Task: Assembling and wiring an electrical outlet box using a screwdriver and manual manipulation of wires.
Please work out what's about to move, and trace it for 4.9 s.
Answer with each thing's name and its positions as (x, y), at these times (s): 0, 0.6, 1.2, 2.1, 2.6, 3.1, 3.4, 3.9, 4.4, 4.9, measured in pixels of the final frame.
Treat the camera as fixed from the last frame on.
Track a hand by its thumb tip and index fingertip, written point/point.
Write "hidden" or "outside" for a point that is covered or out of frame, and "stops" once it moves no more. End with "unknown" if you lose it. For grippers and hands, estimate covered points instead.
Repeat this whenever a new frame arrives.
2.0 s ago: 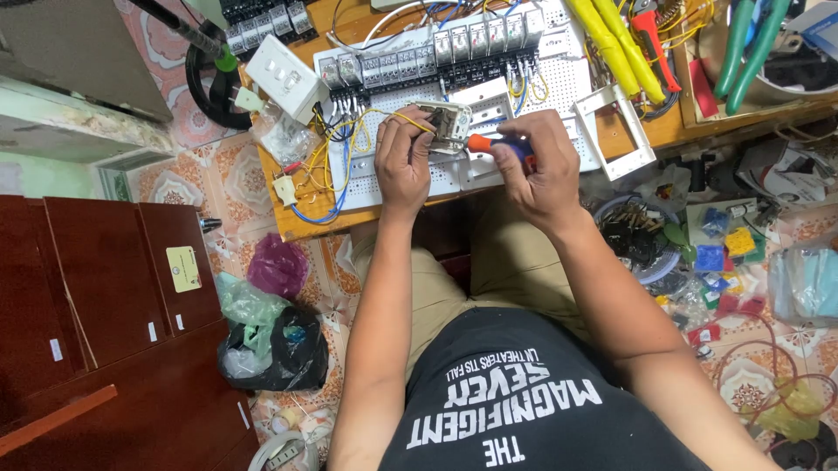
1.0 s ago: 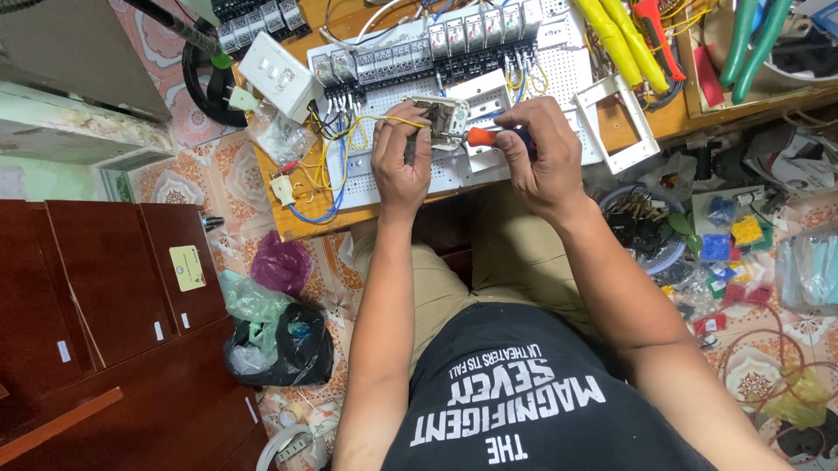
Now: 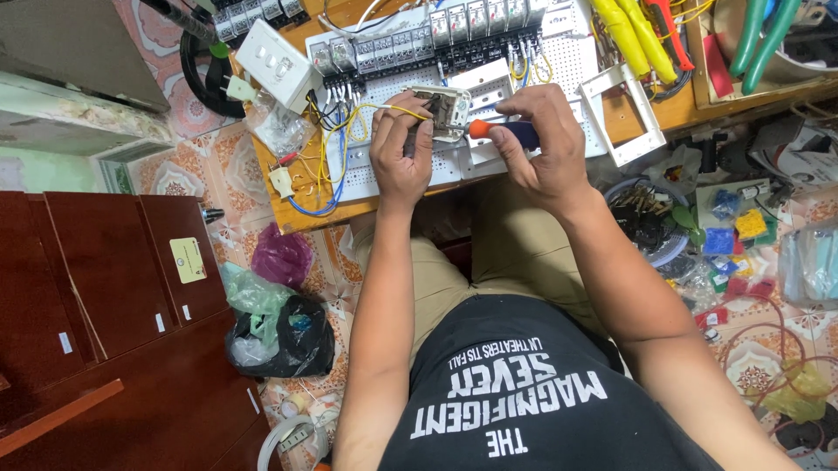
blue and orange screwdriver: (501, 131) (497, 128) (492, 137) (491, 138) (491, 135) (493, 134) (496, 131) (499, 134) (575, 72) (584, 75)
left hand: (433, 122)/(431, 117) (429, 120)/(429, 118) (425, 118)/(430, 116) (425, 116)/(430, 115) (425, 115)/(430, 116) (426, 115)/(430, 115) (435, 120)/(436, 115) (436, 120)/(434, 118) (436, 120)/(433, 119) (410, 112)/(421, 107)
right hand: (491, 126)/(503, 108) (494, 129)/(504, 102) (486, 139)/(492, 109) (491, 142)/(492, 113) (494, 131)/(501, 111) (492, 138)/(501, 104) (501, 140)/(500, 116) (493, 139)/(505, 121) (572, 71)/(583, 53) (576, 85)/(596, 66)

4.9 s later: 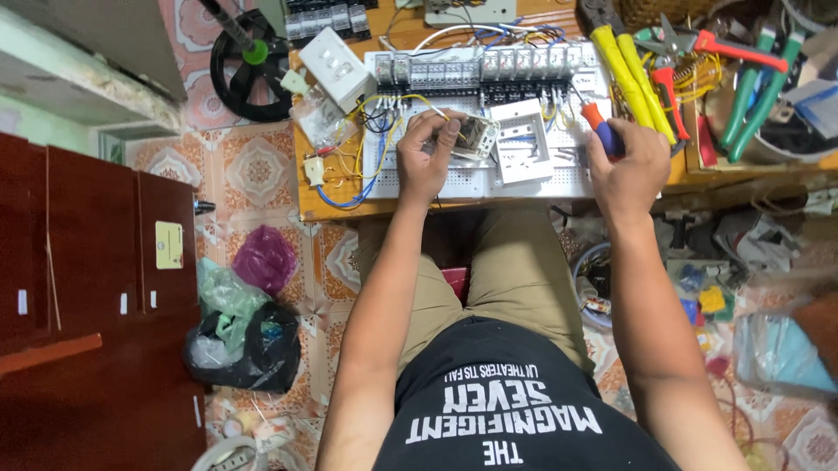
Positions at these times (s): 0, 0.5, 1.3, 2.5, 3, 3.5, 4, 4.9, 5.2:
left hand: (457, 121)/(465, 120) (456, 115)/(458, 99) (461, 108)/(469, 126) (484, 141)/(482, 122) (485, 166)/(488, 159) (495, 174)/(497, 169) (489, 174)/(489, 169) (464, 154)/(465, 101) (459, 122)/(454, 120)
right hand: (590, 136)/(609, 123) (588, 133)/(612, 119) (467, 79)/(461, 88) (492, 138)/(487, 118) (513, 152)/(508, 157) (514, 157)/(509, 171) (506, 160)/(502, 164) (549, 273)/(550, 270) (556, 278)/(556, 275)

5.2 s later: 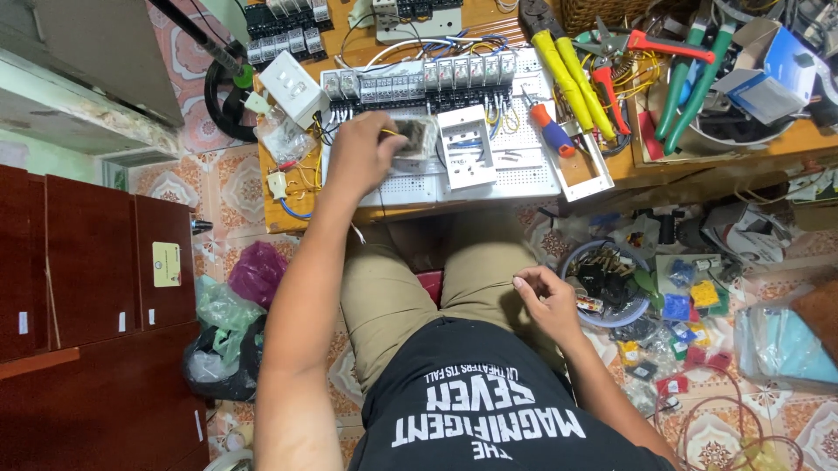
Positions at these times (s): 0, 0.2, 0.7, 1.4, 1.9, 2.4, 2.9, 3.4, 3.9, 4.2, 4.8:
white outlet socket with yellow and black wires: (411, 139) (388, 136) (461, 317) (473, 337) (485, 288) (494, 288) (468, 302) (558, 315) (695, 357) (710, 364) (724, 428)
white plastic outlet mounting box: (466, 148) (466, 148) (466, 148) (466, 148) (466, 148) (466, 148) (466, 148) (466, 148) (461, 143) (463, 160) (435, 230)
left hand: (399, 139)/(394, 138) (367, 146)/(367, 151) (433, 310)/(433, 307) (437, 317)/(435, 315) (393, 296)/(398, 291) (460, 273)/(467, 269) (364, 175)/(388, 202) (361, 160)/(411, 136) (458, 191)/(453, 105) (454, 204)/(459, 117) (437, 250)/(438, 281)
right hand: (517, 281)/(516, 279) (512, 277)/(513, 273) (442, 356)/(473, 266) (469, 364)/(448, 298) (453, 311)/(482, 241) (464, 315)/(499, 243) (449, 326)/(452, 262) (550, 318)/(542, 272) (699, 368)/(713, 307) (709, 377)/(727, 318) outside/(760, 386)

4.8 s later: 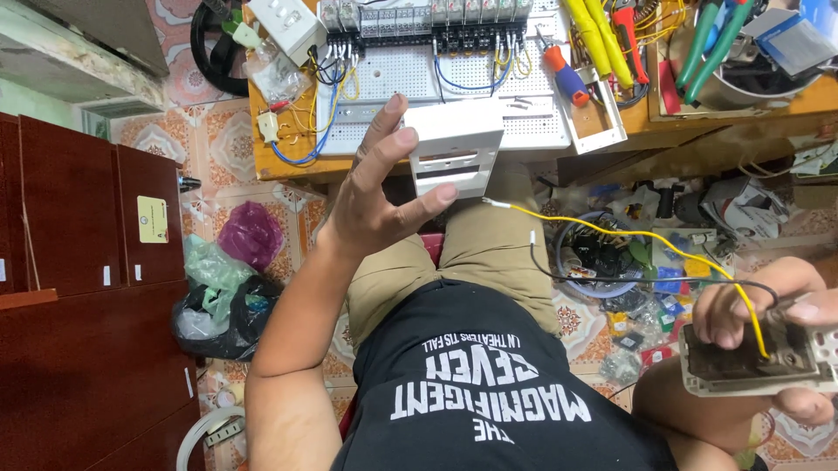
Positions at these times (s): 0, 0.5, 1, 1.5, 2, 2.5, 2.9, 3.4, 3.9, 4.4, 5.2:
white outlet socket with yellow and black wires: (759, 355) (739, 292) (698, 241) (681, 260) (665, 274) (638, 236) (597, 251) (559, 299) (554, 291) (544, 268) (531, 134)
white plastic outlet mounting box: (454, 150) (474, 189) (474, 191) (466, 185) (448, 184) (466, 201) (462, 185) (455, 179) (468, 195) (456, 193) (475, 71)
left hand: (454, 178)/(459, 200) (474, 243)/(439, 122) (471, 247)/(425, 126) (471, 236)/(413, 122) (467, 234)/(397, 124) (471, 257)/(437, 142) (487, 230)/(421, 148) (487, 228)/(412, 165) (495, 247)/(460, 178) (472, 277)/(403, 169) (484, 151)/(428, 2)
right hand: (802, 404)/(806, 309) (741, 316)/(758, 227) (697, 249)/(698, 180) (667, 280)/(670, 210) (646, 297)/(653, 227) (610, 254)/(628, 184) (573, 261)/(583, 204) (551, 301)/(524, 258) (534, 327)/(491, 229) (536, 261)/(463, 218) (518, 100)/(492, 38)

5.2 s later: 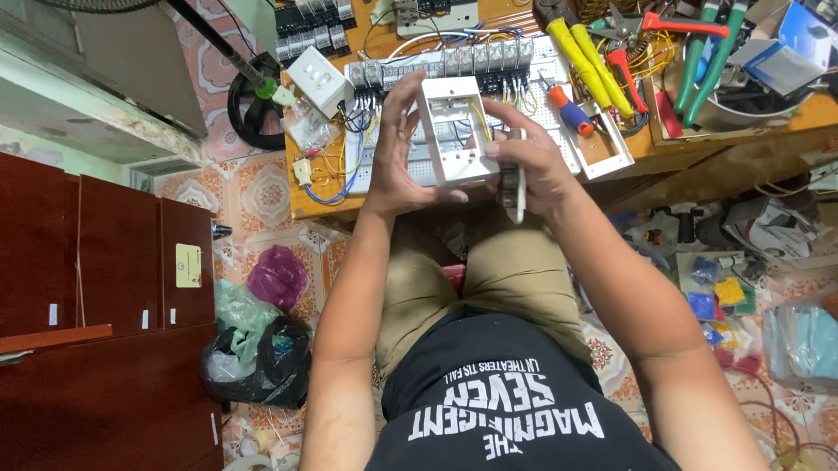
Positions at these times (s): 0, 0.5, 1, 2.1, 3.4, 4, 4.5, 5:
white outlet socket with yellow and black wires: (513, 179) (494, 164) (488, 165) (493, 176) (507, 161) (469, 137) (460, 128) (442, 142)
white plastic outlet mounting box: (458, 131) (453, 112) (444, 118) (439, 132) (456, 123) (428, 117) (447, 133) (432, 144)
left hand: (472, 195)/(416, 82) (398, 101)/(404, 78) (433, 89)/(430, 100) (403, 103)/(396, 58) (402, 123)/(426, 119) (423, 102)/(439, 107) (439, 121)/(469, 93) (405, 122)/(447, 103)
right hand: (498, 152)/(475, 103) (480, 141)/(479, 84) (466, 139)/(477, 85) (477, 151)/(460, 97) (483, 138)/(484, 80) (448, 137)/(445, 77) (432, 97)/(452, 48) (444, 197)/(437, 89)

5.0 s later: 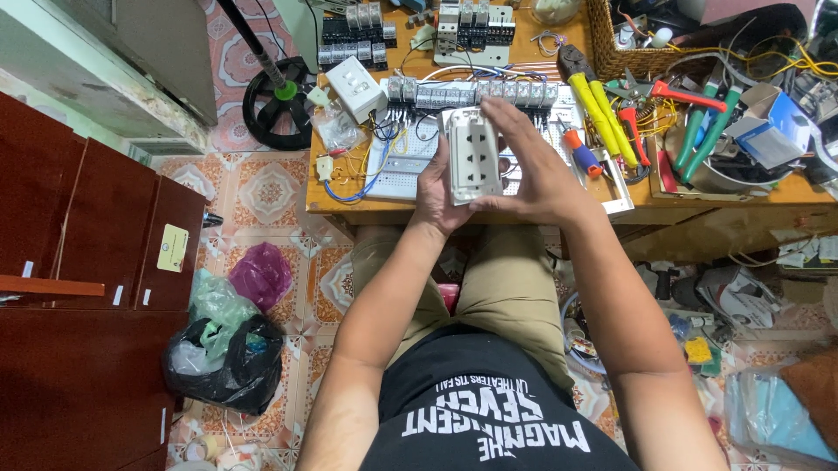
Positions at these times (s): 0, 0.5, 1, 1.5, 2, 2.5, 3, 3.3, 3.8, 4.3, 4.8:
white outlet socket with yellow and black wires: (473, 157) (481, 172) (489, 182) (495, 143) (470, 199) (474, 158) (454, 138) (455, 143) (449, 147) stops
white plastic outlet mounting box: (463, 157) (473, 172) (482, 179) (495, 139) (469, 206) (473, 166) (453, 145) (454, 149) (448, 152) stops
left hand: (439, 134)/(479, 123) (443, 149)/(494, 136) (471, 170)/(506, 149) (485, 168)/(477, 127) (449, 192)/(474, 166) (487, 205)/(490, 132) (462, 168)/(460, 124) (462, 168)/(459, 129) (461, 169)/(453, 129) (458, 166)/(452, 132) (456, 169)/(448, 134)
right hand: (469, 207)/(481, 106) (483, 226)/(482, 130) (477, 225)/(490, 141) (467, 183)/(523, 111) (500, 235)/(491, 162) (491, 192)/(499, 124) (562, 123)/(557, 120) (544, 116)/(540, 113) (543, 164)/(536, 157) (529, 165)/(529, 158) (535, 163)/(534, 156)

